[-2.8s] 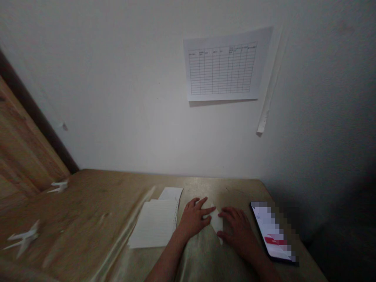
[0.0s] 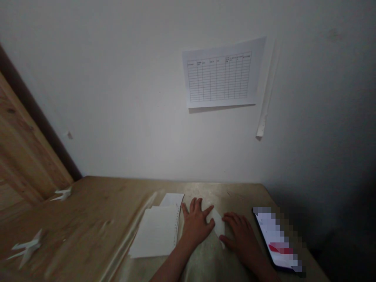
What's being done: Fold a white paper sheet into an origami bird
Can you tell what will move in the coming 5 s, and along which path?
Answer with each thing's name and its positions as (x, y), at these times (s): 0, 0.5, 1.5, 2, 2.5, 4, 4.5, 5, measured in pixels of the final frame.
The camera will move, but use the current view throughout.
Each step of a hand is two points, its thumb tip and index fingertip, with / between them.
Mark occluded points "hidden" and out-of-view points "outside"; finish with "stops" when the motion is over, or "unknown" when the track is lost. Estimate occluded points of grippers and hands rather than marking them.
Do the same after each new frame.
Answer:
left hand: (214, 222)/(213, 207) (215, 225)/(218, 219) (216, 225)/(221, 222) (218, 222)/(219, 208) (216, 220)/(215, 202) (214, 225)/(214, 218) (223, 240)/(221, 217) (217, 233)/(216, 223)
right hand: (224, 238)/(223, 222) (224, 238)/(223, 223) (224, 238)/(223, 223) (224, 236)/(225, 225) (225, 236)/(225, 226) (225, 237)/(224, 221) (232, 233)/(223, 220) (228, 231)/(221, 222)

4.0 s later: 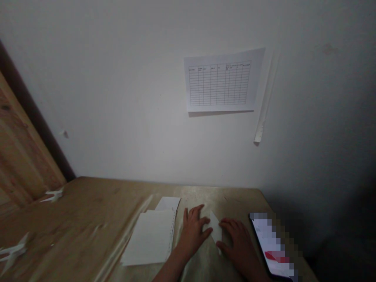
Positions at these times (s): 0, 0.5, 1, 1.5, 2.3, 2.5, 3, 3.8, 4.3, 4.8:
left hand: (210, 230)/(210, 222) (218, 246)/(217, 221) (213, 238)/(211, 228) (205, 228)/(209, 223) (196, 229)/(208, 221) (194, 231)/(208, 221) (212, 235)/(216, 228) (215, 234)/(216, 230) (217, 237)/(217, 231) (216, 235)/(216, 233)
right hand: (220, 243)/(219, 226) (228, 238)/(219, 225) (224, 236)/(217, 227) (222, 235)/(217, 227) (221, 235)/(217, 227) (221, 235)/(217, 228) (222, 234)/(217, 228) (223, 233)/(218, 230) (228, 233)/(219, 232) (228, 234)/(220, 233)

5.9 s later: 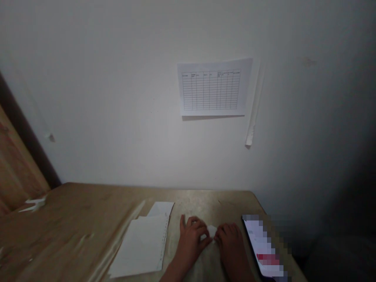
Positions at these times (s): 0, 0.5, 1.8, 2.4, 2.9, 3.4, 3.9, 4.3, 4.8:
left hand: (212, 241)/(210, 239) (211, 239)/(211, 239) (211, 236)/(211, 235) (211, 236)/(212, 233) (211, 235)/(211, 235) (212, 238)/(211, 234) (207, 236)/(211, 234) (204, 238)/(211, 234) (204, 239)/(211, 234)
right hand: (221, 236)/(217, 238) (220, 235)/(218, 238) (219, 234)/(219, 236) (220, 234)/(219, 237) (220, 234)/(220, 238) (218, 234)/(219, 235) (219, 236)/(217, 234) (223, 237)/(216, 233) (227, 241)/(216, 232)

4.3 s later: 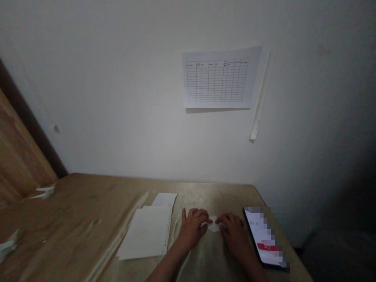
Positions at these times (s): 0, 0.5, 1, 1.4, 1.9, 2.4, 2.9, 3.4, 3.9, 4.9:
left hand: (206, 227)/(213, 224) (206, 228)/(212, 224) (213, 228)/(213, 223) (209, 227)/(212, 223) (206, 227)/(213, 223) (206, 226)/(211, 220) (208, 227)/(212, 220) (212, 234)/(211, 220) stops
right hand: (224, 227)/(217, 223) (228, 230)/(217, 222) (217, 226)/(217, 223) (222, 227)/(217, 223) (229, 231)/(217, 223) (227, 230)/(219, 223) (223, 226)/(219, 222) (222, 230)/(216, 219) (222, 230)/(214, 224) (219, 233)/(214, 225)

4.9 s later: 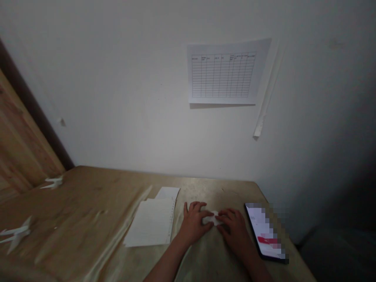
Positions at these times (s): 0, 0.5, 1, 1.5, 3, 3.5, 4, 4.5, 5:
left hand: (213, 226)/(214, 215) (214, 224)/(215, 216) (214, 222)/(214, 217) (215, 223)/(214, 220) (213, 221)/(211, 220) (212, 221)/(211, 219) (213, 223)/(213, 213) (210, 222)/(213, 217) (205, 222)/(213, 217)

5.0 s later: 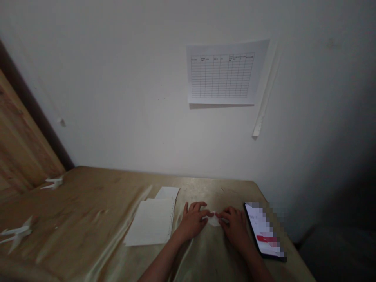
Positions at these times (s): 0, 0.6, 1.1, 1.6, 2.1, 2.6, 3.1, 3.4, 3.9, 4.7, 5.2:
left hand: (205, 221)/(213, 217) (212, 223)/(214, 215) (212, 221)/(213, 215) (207, 220)/(213, 214) (205, 220)/(211, 213) (208, 220)/(211, 212) (210, 219)/(211, 214) (210, 218)/(211, 211) (210, 213)/(212, 210) (211, 223)/(214, 217) (211, 219)/(212, 220)
right hand: (222, 220)/(217, 216) (222, 220)/(216, 217) (218, 219)/(217, 217) (222, 221)/(216, 216) (230, 224)/(217, 216) (223, 222)/(216, 215) (222, 217)/(218, 211) (223, 215)/(221, 216) (223, 218)/(218, 216) (220, 221)/(217, 222) (220, 223)/(217, 220)

